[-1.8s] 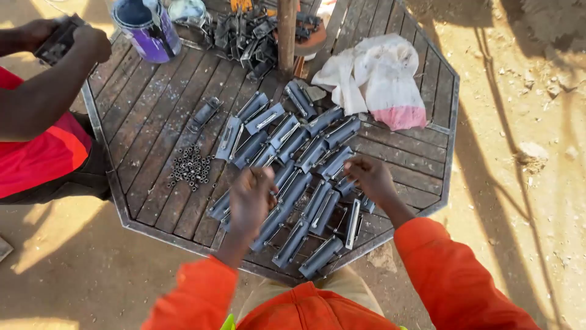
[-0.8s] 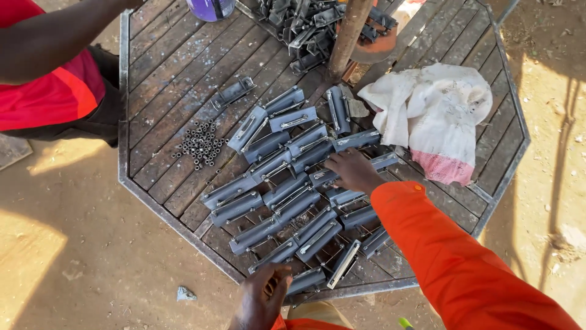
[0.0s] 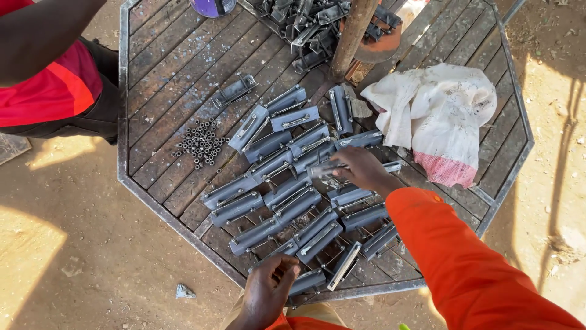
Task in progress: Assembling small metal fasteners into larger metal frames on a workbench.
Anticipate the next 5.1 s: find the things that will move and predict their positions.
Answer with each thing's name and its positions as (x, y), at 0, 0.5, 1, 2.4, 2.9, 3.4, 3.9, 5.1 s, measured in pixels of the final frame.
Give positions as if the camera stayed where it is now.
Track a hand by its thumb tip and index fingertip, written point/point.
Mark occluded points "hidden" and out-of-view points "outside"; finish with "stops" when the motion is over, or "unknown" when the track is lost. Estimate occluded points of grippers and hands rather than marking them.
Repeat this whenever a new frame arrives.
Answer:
grey metal bracket with bolts: (328, 168) (251, 184) (147, 202) (52, 191) outside outside outside (19, 251)
small steel hex nut: hidden hidden hidden (204, 194) (211, 221) (209, 230) (200, 223) hidden
left hand: (296, 268)/(299, 269) (295, 168)/(265, 181) (207, 207)/(194, 202) (169, 204)/(174, 199) (190, 220)/(186, 205) (194, 220)/(193, 203) (191, 216)/(191, 201) (206, 225)/(207, 209)
right hand: (335, 172)/(333, 162) (287, 204)/(284, 187) (227, 176)/(227, 172) (200, 198)/(212, 195) (206, 226)/(217, 212) (202, 240)/(216, 214) (191, 230)/(204, 223) (210, 230)/(215, 246)

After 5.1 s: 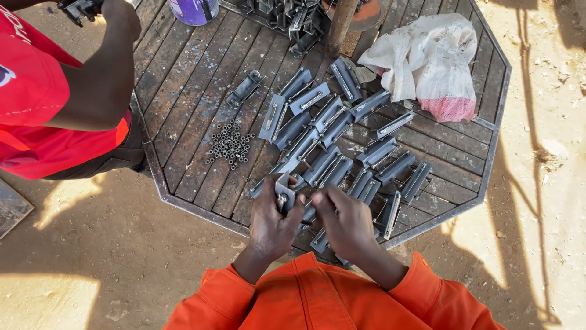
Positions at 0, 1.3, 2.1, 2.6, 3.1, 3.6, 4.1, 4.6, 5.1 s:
grey metal bracket with bolts: (285, 195) (244, 188) (207, 249) (232, 205) (307, 194) (335, 191) (357, 191) (352, 206) (369, 203)
small steel hex nut: hidden hidden hidden (278, 221) (341, 217) (369, 220) (383, 220) (398, 220) (405, 219)
left hand: (300, 198)/(294, 185) (261, 185)/(256, 179) (218, 230)/(206, 226) (262, 217)/(239, 199) (325, 218)/(311, 179) (354, 215)/(334, 171) (376, 209)/(353, 159) (377, 219)/(351, 196) (393, 224)/(364, 187)
right hand: (314, 196)/(314, 213) (300, 172)/(288, 190) (241, 175)/(244, 176) (278, 227)/(280, 217) (341, 225)/(343, 213) (370, 219)/(371, 217) (384, 203)/(376, 215) (398, 222)/(394, 213) (406, 224)/(401, 214)

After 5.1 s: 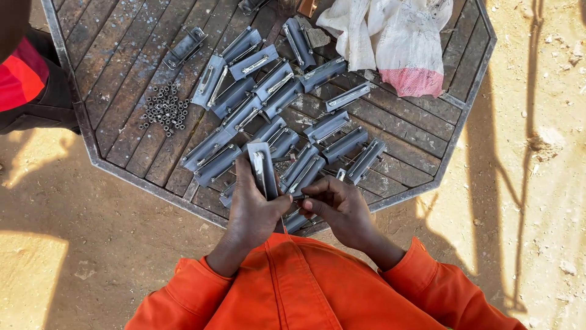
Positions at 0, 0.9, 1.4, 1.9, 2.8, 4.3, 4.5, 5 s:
grey metal bracket with bolts: (264, 177) (247, 185) (233, 190) (220, 188) (207, 182) (209, 182) (213, 179) (216, 182)
small steel hex nut: (305, 197) (274, 197) (249, 198) (251, 202) hidden hidden hidden hidden
left hand: (287, 202)/(261, 160) (275, 196)/(257, 167) (261, 193)/(246, 177) (246, 194)/(231, 176) (223, 210)/(207, 167) (228, 209)/(206, 164) (237, 205)/(212, 155) (235, 204)/(220, 177)
right hand: (304, 203)/(303, 192) (285, 200)/(280, 200) (268, 206)/(262, 217) (250, 211)/(253, 189) (239, 202)/(243, 229) (248, 193)/(256, 231) (250, 192)/(255, 227) (243, 211)/(248, 211)

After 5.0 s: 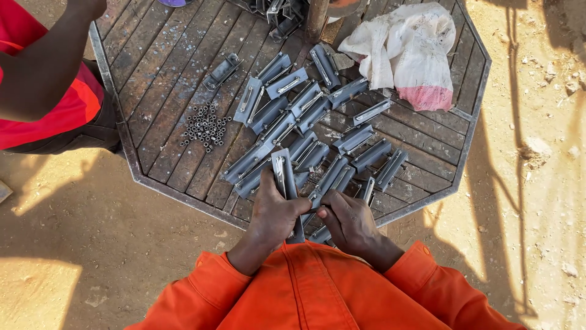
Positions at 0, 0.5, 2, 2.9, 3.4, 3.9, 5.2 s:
grey metal bracket with bolts: (287, 186) (283, 188) (275, 188) (228, 209) (217, 213) (221, 207) (314, 179)
small steel hex nut: hidden hidden (296, 168) (241, 185) (235, 191) (229, 197) hidden
small steel hex nut: hidden hidden hidden (258, 223) (250, 227) (242, 231) (337, 195)
left hand: (308, 205)/(288, 182) (295, 188)/(281, 174) (289, 174)/(276, 176) (237, 189)/(234, 190) (215, 200)/(220, 196) (207, 183)/(223, 180) (314, 165)/(319, 169)
right hand: (321, 209)/(320, 211) (316, 210)/(322, 214) (300, 209)/(308, 206) (229, 125)/(228, 121) (234, 125)/(222, 119) (227, 101)/(226, 100) (331, 182)/(329, 174)

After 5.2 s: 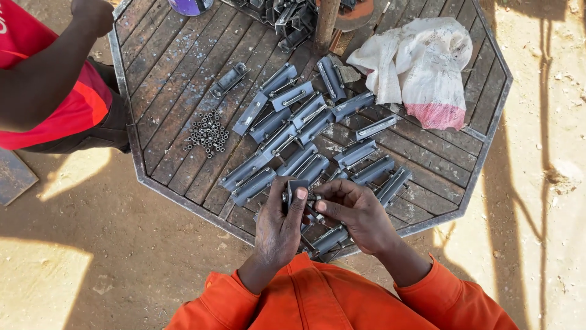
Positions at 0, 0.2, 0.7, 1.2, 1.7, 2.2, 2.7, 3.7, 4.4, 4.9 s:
grey metal bracket with bolts: (299, 200) (307, 202) (319, 208) (297, 207) (277, 221) (291, 219) (330, 226) (329, 221) (288, 206) (297, 207)
small steel hex nut: (320, 218) hidden hidden hidden hidden hidden hidden hidden (310, 186) (302, 202)
left hand: (299, 187)/(306, 189) (311, 195)/(311, 192) (320, 198)/(326, 197) (295, 196)/(306, 196) (276, 209)/(285, 210) (291, 208)/(297, 212) (328, 212)/(337, 209) (325, 206)/(334, 203) (280, 189)/(279, 193) (290, 189)/(284, 180)
right hand: (317, 204)/(317, 195) (327, 198)/(323, 202) (344, 189)/(342, 229) (316, 204)/(309, 209) (300, 206)/(294, 242) (305, 214)/(302, 226) (349, 203)/(344, 236) (342, 194)/(343, 227) (355, 213)/(349, 202) (346, 210)/(339, 203)

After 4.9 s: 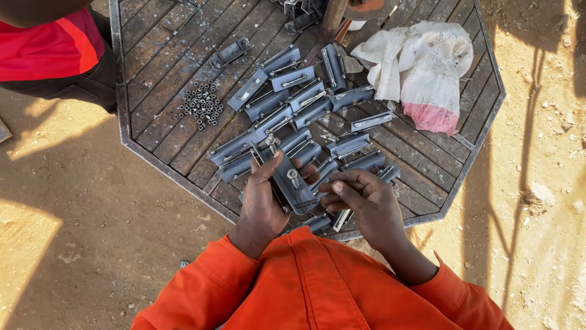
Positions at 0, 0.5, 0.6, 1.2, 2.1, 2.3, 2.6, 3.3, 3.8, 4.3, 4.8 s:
grey metal bracket with bolts: (286, 179) (284, 178) (284, 177) (279, 175) (279, 172) (271, 167) (263, 165) (271, 164) (274, 163) (277, 162) (267, 160)
small steel hex nut: (272, 140) (264, 144) (265, 144) (254, 145) (249, 150) (245, 153) (244, 159) (274, 184) (281, 187) (284, 183) (266, 169)
small steel hex nut: (292, 174) (285, 179) (286, 180) (268, 194) (268, 199) (270, 200) (274, 205) (293, 219) (295, 220) (298, 218) (290, 210)
small steel hex nut: hidden hidden hidden hidden (338, 193) (340, 182) (333, 185) (312, 200) (310, 200) hidden hidden
left hand: (282, 159)/(276, 151) (285, 160)/(277, 153) (285, 160)/(276, 152) (290, 163)/(277, 154) (285, 162)/(287, 132) (280, 165)/(273, 137) (277, 167)/(264, 137) (291, 173)/(281, 140) (294, 174)/(286, 141) (297, 169)/(288, 135) (288, 166)/(276, 132)
right hand: (335, 185)/(329, 179) (310, 207)/(315, 197) (308, 206)/(313, 198) (304, 215)/(306, 206) (317, 203)/(312, 191) (333, 198)/(320, 172) (333, 188)/(320, 174) (316, 202)/(304, 192) (313, 206)/(308, 196) (313, 193)/(307, 210) (324, 185)/(313, 200)

